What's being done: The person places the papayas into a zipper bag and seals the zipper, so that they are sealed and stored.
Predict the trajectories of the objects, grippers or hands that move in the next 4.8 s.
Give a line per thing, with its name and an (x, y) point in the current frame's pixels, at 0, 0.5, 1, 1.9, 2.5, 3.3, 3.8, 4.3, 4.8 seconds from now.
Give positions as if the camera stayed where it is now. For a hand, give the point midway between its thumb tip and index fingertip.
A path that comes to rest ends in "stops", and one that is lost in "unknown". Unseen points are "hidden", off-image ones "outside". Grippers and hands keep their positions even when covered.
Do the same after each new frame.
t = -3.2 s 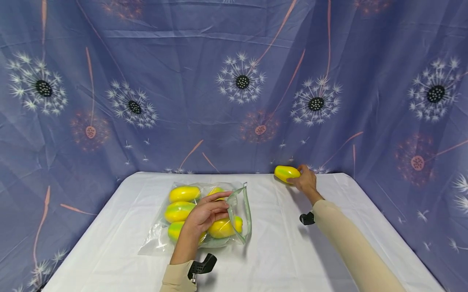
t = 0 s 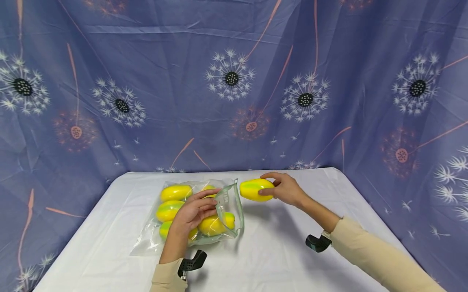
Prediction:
yellow-green papaya: (257, 190) (244, 200) (238, 203) (233, 204) (230, 204) stops
right hand: (260, 186) (246, 197) (241, 201) (237, 203) (235, 204) stops

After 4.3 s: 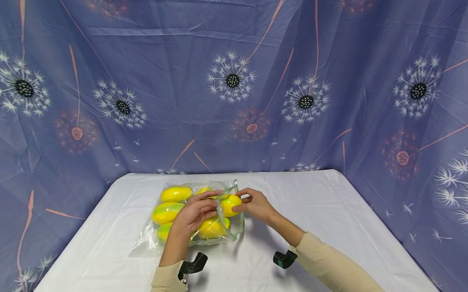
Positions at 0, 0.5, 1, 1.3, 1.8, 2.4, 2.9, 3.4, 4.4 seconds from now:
left hand: (220, 198) (222, 199) (222, 199) (221, 199) (221, 199) (222, 200) (222, 200) (227, 203) (244, 211)
right hand: (233, 204) (232, 206) (231, 208) (231, 208) (231, 209) (229, 210) (230, 210) (240, 206) (254, 204)

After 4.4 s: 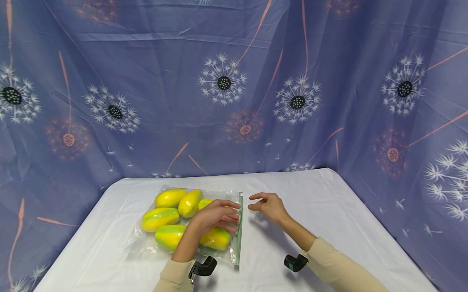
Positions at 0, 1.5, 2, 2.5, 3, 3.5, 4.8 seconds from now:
left hand: (239, 212) (242, 191) (238, 192) (238, 191) (236, 188) (235, 187) (229, 180)
right hand: (249, 205) (250, 201) (250, 201) (244, 193) (240, 191) (238, 190) (235, 208)

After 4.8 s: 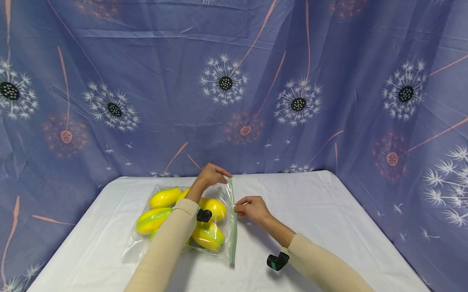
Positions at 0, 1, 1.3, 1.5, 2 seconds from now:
left hand: (228, 180) (224, 174) stops
right hand: (234, 209) (240, 235) (242, 244) (243, 248) (244, 250)

